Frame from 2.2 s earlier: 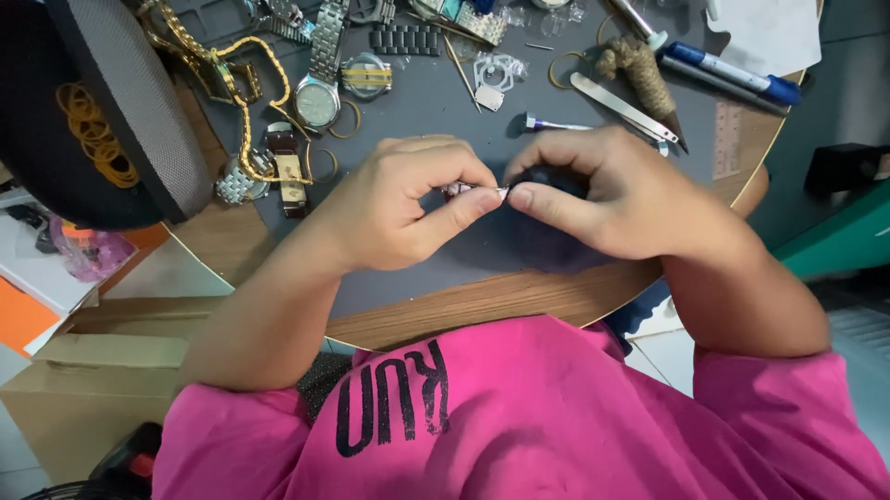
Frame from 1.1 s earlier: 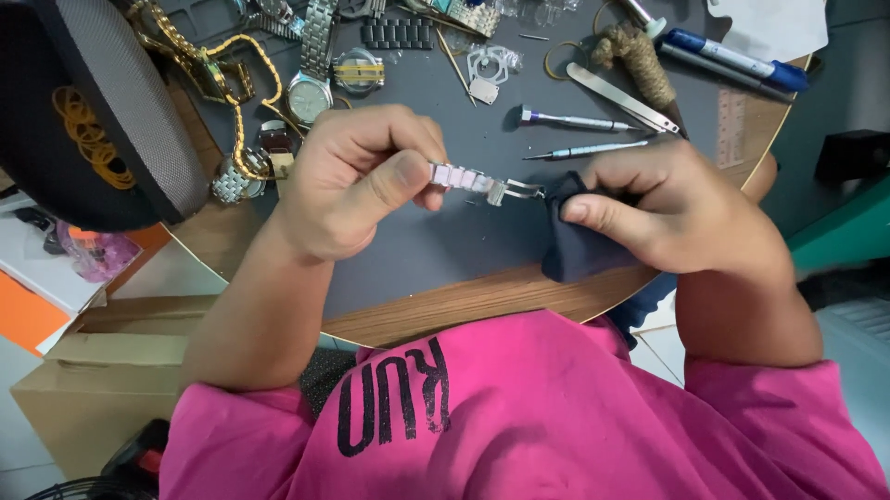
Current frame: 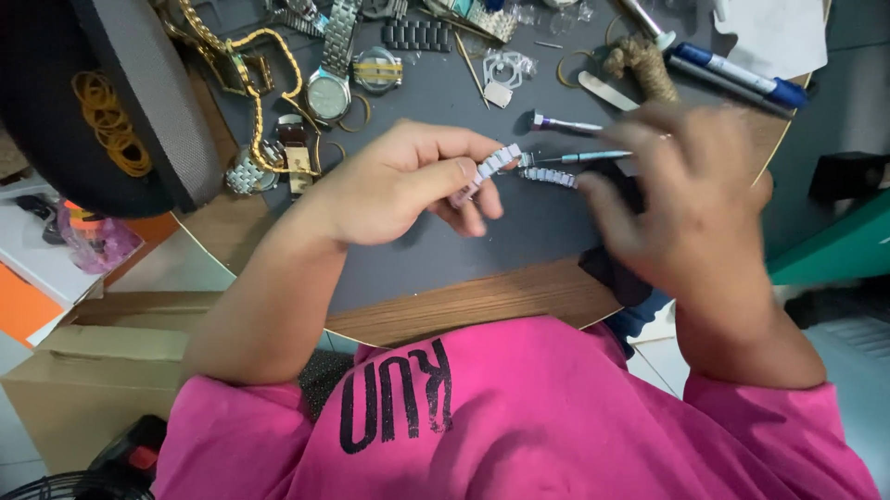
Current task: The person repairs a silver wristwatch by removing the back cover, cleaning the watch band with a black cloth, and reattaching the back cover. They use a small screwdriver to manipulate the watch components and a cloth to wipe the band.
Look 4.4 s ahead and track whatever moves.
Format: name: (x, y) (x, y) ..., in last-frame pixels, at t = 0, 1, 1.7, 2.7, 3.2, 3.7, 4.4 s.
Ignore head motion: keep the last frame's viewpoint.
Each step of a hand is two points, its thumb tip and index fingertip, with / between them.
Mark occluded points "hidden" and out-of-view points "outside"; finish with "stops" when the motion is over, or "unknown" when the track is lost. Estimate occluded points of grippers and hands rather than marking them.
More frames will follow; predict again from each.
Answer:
silver wristwatch with pink link band: (498, 162) (530, 163) (514, 159) (469, 134) (472, 123) stops
small silver watch back cover: (496, 94) (496, 94) (496, 94) (496, 94) (490, 92) (495, 101) (504, 116)
small watch movement: hidden hidden (514, 154) (500, 61) stops
left hand: (471, 175)/(514, 174) (488, 188)/(536, 158) (509, 180)/(497, 195) (473, 145)/(450, 177) (473, 138)/(451, 173) stops
right hand: (582, 167)/(609, 128) (531, 159)/(520, 142) (513, 126)/(497, 129) (544, 59)/(508, 52) (498, 74)/(481, 72) (505, 88)/(513, 98) (531, 42)/(547, 53)

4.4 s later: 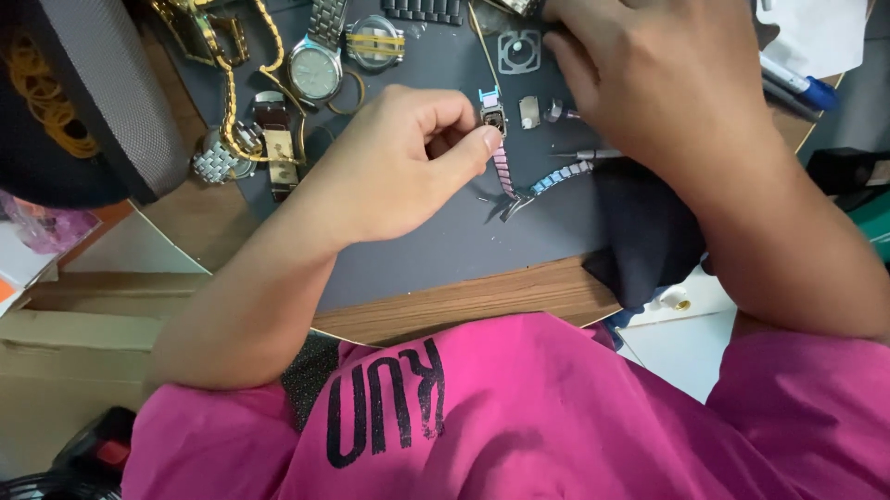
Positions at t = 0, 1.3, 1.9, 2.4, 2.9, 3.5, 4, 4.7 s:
silver wristwatch with pink link band: (494, 122) (497, 121) (494, 121) (494, 121) (494, 122) (496, 120) (506, 109) (496, 86)
small watch movement: (519, 51) (519, 51) hidden hidden hidden hidden (530, 120) (511, 102)
left hand: (496, 139)/(471, 175) (498, 139)/(470, 172) (495, 137)/(470, 171) (494, 140)/(466, 170) (495, 139)/(470, 172) (496, 139)/(472, 168) (502, 121)/(480, 158) (497, 99)/(479, 131)
right hand: (561, 24)/(579, 39) (599, 9)/(597, 54) (584, 44)/(571, 53) (569, 36)/(566, 67) (538, 31)/(566, 66) (581, 42)/(581, 46) (540, 107)/(557, 115) (516, 116)/(538, 94)

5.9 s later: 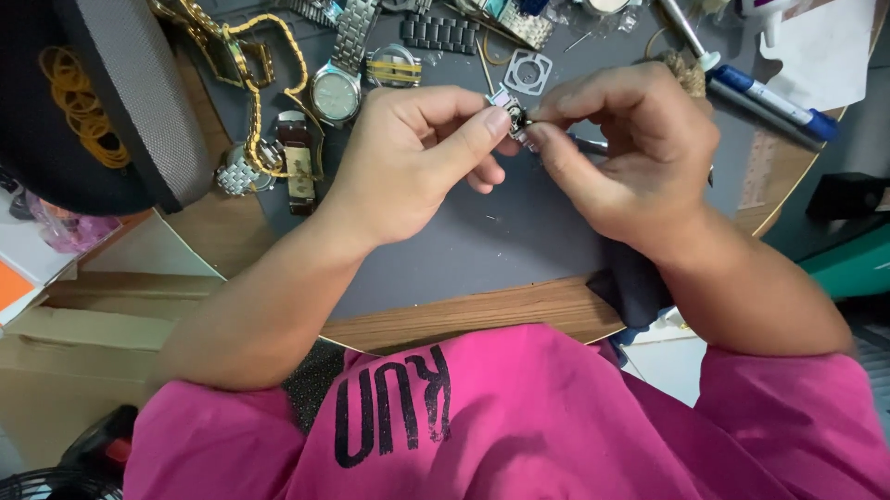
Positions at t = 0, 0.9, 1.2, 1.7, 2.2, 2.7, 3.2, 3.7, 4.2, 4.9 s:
left hand: (502, 119)/(513, 144) (507, 124)/(514, 137) (502, 124)/(510, 142) (504, 123)/(512, 141) (507, 129)/(515, 138) (515, 136)/(519, 146) (513, 146)/(514, 160) (510, 128)/(514, 148) stops
right hand: (533, 132)/(571, 112) (529, 132)/(577, 93) (532, 115)/(546, 113) (530, 128)/(567, 90) (530, 125)/(561, 91) (528, 131)/(538, 90) (523, 136)/(531, 120) (533, 134)/(544, 90) (534, 127)/(539, 131) (528, 128)/(538, 142)

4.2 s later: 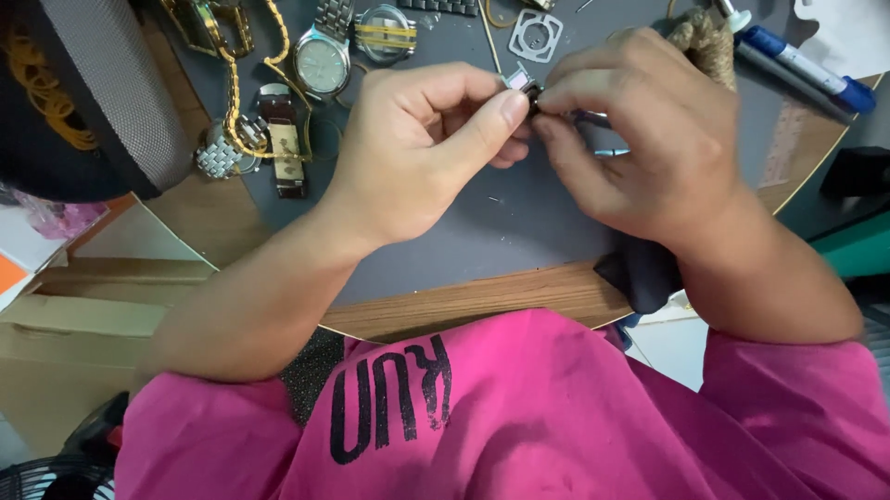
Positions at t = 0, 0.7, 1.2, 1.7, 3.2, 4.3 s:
right hand: (542, 98)/(548, 103) (536, 100)/(547, 116) (531, 103)/(540, 112) (535, 116)/(546, 123) (538, 105)/(567, 102) (536, 106)/(546, 88)

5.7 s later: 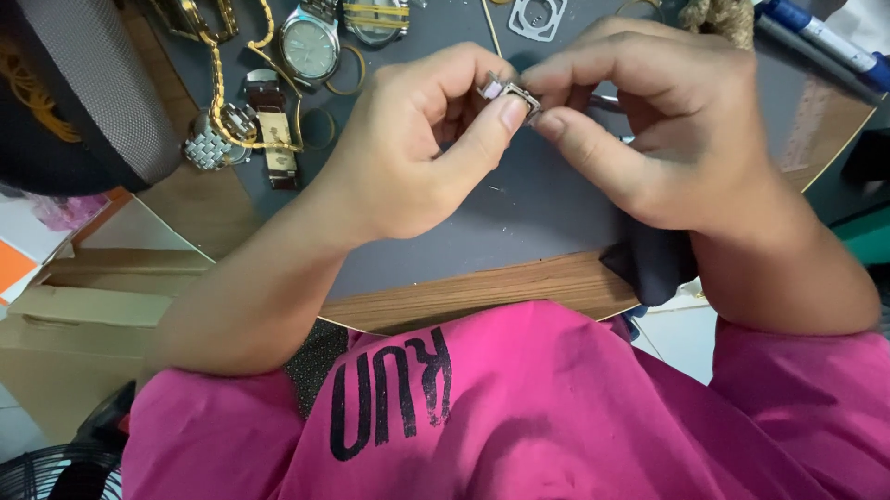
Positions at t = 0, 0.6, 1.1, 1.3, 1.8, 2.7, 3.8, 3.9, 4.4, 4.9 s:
left hand: (518, 107)/(511, 122) (511, 106)/(504, 103) (507, 117)/(496, 111) (513, 110)/(506, 109) (520, 103)/(530, 108) (505, 96)/(525, 106) (509, 109)/(524, 119) (506, 109)/(523, 120) (520, 110)/(527, 112) (507, 94)/(526, 99)
right hand: (531, 107)/(530, 90) (519, 106)/(524, 89) (515, 118)/(519, 95) (519, 111)/(523, 88) (535, 96)/(546, 86) (547, 88)/(550, 84) (541, 92)/(548, 98) (543, 99)/(550, 96) (547, 101)/(543, 91) (548, 113)/(550, 101)

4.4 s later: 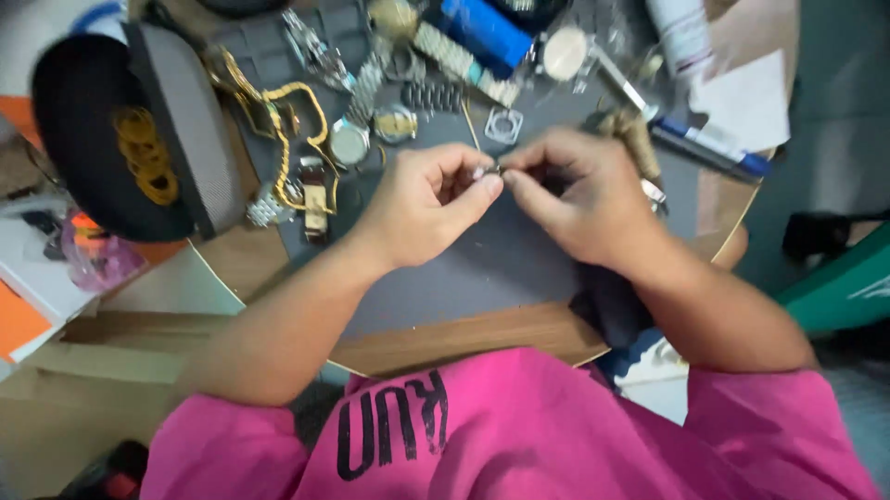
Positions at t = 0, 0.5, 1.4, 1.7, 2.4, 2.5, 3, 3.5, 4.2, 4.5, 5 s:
silver wristwatch with pink link band: (494, 171) (489, 175) (481, 185) (480, 179) (499, 178) (504, 166) (505, 129) (508, 118) (493, 111) stops
small watch movement: hidden hidden hidden hidden hidden hidden (527, 91) (514, 100) (494, 99) stops
left hand: (489, 182)/(494, 183) (482, 173)/(495, 177) (483, 164)/(499, 169) (473, 159)/(494, 156) (485, 168)/(500, 182) (493, 150)/(507, 169) (492, 121)/(494, 156) (493, 113)/(501, 147) (477, 100)/(500, 115) (481, 104)/(490, 142) (480, 97)/(492, 140)
right hand: (507, 177)/(504, 171) (505, 183)/(505, 174) (486, 180)/(475, 167) (490, 166)/(472, 156) (505, 162)/(507, 159) (523, 148)/(512, 153) (544, 83)/(533, 82) (540, 97)/(525, 95) (503, 98)/(494, 103) (516, 93)/(499, 103) (505, 97)/(498, 97)

